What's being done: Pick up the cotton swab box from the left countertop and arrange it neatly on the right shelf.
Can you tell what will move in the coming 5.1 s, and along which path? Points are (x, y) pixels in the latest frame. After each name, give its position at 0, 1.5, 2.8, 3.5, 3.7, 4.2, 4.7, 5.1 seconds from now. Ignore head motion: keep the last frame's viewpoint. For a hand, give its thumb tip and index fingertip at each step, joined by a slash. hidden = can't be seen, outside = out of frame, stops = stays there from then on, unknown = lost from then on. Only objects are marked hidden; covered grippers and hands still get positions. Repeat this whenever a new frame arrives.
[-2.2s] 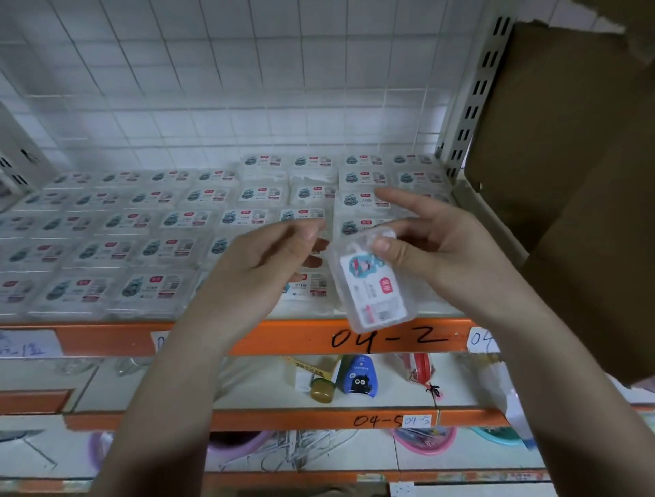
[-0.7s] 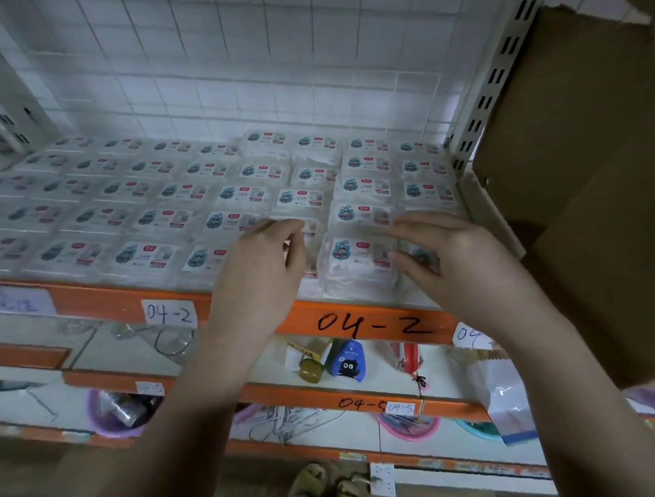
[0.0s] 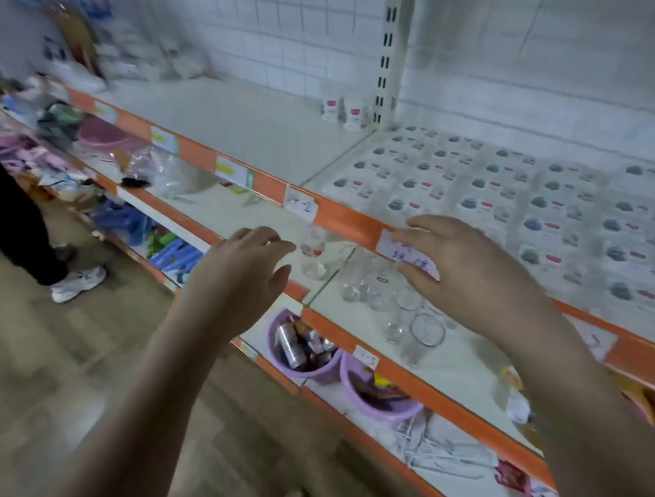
clear cotton swab cylinder: hidden (45, 54) (87, 54) (177, 92) (220, 107) (235, 112) (232, 113) (245, 73)
clear cotton swab cylinder: hidden (108, 42) (146, 66) (219, 112) (262, 118) (276, 114) (276, 122) (288, 80)
left hand: (288, 261)/(297, 238) (72, 79)/(83, 73) (86, 84)/(96, 60) (176, 110)/(190, 89) (214, 126)/(231, 104) (241, 106)/(258, 110) (238, 111)/(241, 119) (250, 79)/(265, 56)
right hand: (399, 261)/(389, 228) (105, 71)/(112, 61) (142, 56)/(162, 46) (213, 100)/(244, 78) (253, 105)/(287, 91) (271, 120)/(291, 92) (265, 115)/(301, 99) (279, 78)/(306, 58)

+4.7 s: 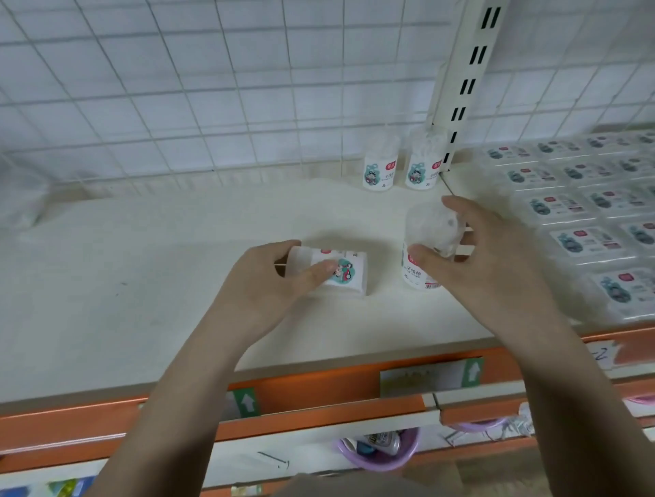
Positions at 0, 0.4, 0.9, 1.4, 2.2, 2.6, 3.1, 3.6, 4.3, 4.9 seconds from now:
clear cotton swab cylinder: (329, 271) (280, 185) (290, 165) (287, 168) (306, 170) stops
clear cotton swab cylinder: (430, 246) (391, 167) (343, 157) (338, 165) (341, 170) stops
flat clear cotton swab box: outside outside outside outside outside outside outside outside outside (64, 245)
left hand: (337, 261)/(326, 265) (297, 190)/(282, 136) (293, 173)/(306, 125) (293, 160)/(280, 132) (269, 163)/(269, 152) (48, 268)/(55, 246) outside outside outside outside
right hand: (410, 245)/(439, 189) (379, 170)/(397, 120) (331, 157)/(341, 119) (324, 158)/(327, 129) (325, 148)/(305, 138) (170, 211)/(154, 211) outside outside outside (11, 268)/(14, 229)

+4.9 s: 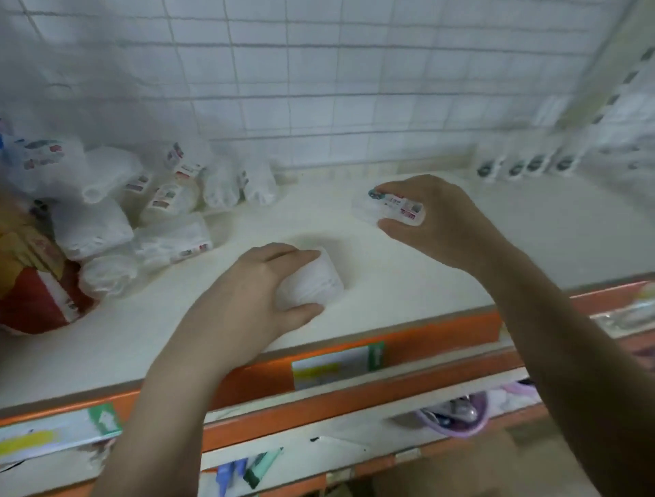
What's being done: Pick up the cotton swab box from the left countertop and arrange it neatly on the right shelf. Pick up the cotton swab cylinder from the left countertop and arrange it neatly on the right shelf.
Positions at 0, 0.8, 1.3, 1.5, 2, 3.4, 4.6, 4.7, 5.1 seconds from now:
flat clear cotton swab box: (309, 281) outside outside outside outside outside outside outside outside
flat clear cotton swab box: (391, 208) outside outside outside outside outside stops
left hand: (324, 307)/(328, 248) outside outside outside outside outside outside outside outside
right hand: (381, 221)/(372, 192) outside outside outside outside outside outside outside outside

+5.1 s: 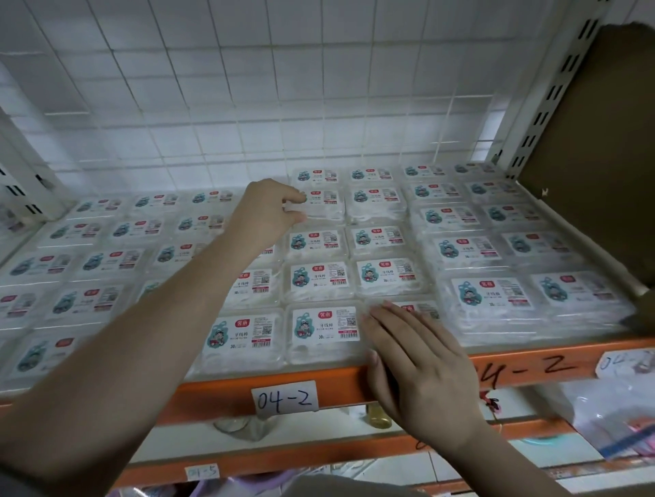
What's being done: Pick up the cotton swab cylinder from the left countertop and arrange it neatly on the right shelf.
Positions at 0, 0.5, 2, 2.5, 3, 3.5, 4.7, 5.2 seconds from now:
left hand: (305, 214)/(303, 193) (300, 220)/(299, 192) outside outside outside outside outside outside
right hand: (374, 342)/(364, 314) (373, 344)/(364, 321) outside outside outside outside outside outside

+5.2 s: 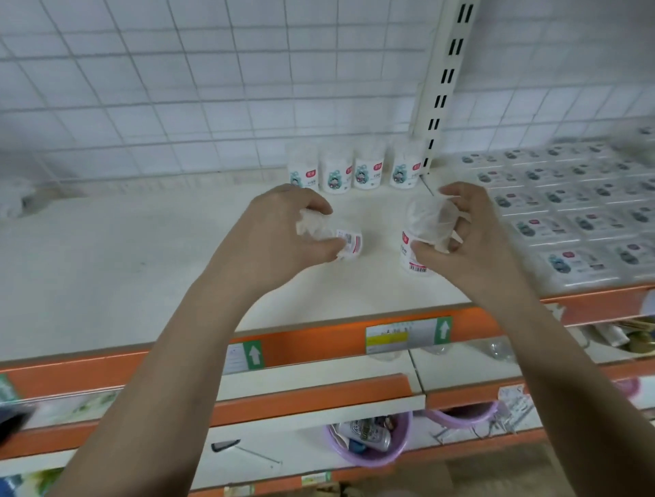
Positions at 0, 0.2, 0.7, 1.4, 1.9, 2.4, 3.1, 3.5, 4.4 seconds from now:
clear cotton swab cylinder: (333, 236) (347, 252) (350, 253) (354, 246) (356, 237) (382, 182) (377, 179) stops
clear cotton swab cylinder: (427, 234) (425, 245) (428, 252) (434, 253) (429, 243) (420, 175) (415, 177) stops
left hand: (343, 241)/(334, 213) (371, 235)/(362, 215) (385, 198)/(373, 196) (373, 251)/(362, 202) (365, 246)/(366, 201) (379, 181)/(381, 152) (346, 173)/(348, 156) (126, 242)/(136, 228) outside
right hand: (409, 246)/(436, 194) (408, 262)/(426, 203) (407, 251)/(422, 193) (433, 256)/(408, 216) (413, 246)/(427, 196) (406, 169)/(422, 142) (407, 158)/(406, 129) (259, 203)/(251, 176) outside

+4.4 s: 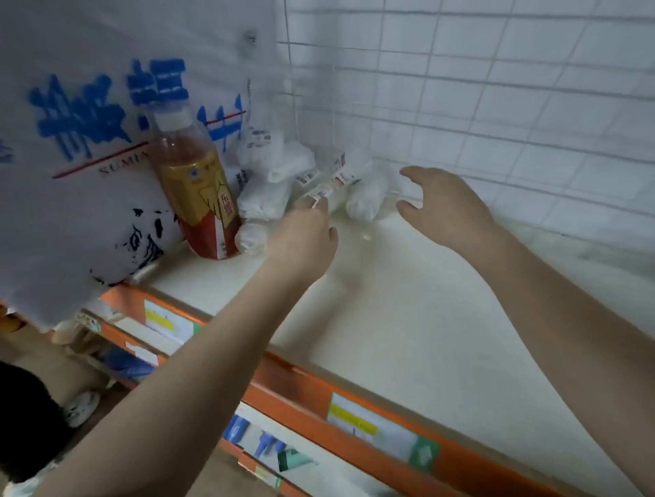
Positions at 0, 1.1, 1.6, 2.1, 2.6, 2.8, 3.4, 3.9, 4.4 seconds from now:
yellowish cotton swab cylinder: (324, 197) (333, 215) (402, 332) outside outside outside outside outside outside
clear cotton swab cylinder: (366, 197) (390, 174) (609, 379) hidden outside outside outside outside outside
left hand: (330, 222)/(321, 197) (332, 233)/(317, 193) (394, 360)/(385, 306) outside outside outside outside outside outside
right hand: (399, 198)/(402, 165) (381, 184)/(397, 146) (592, 385)/(654, 332) unknown

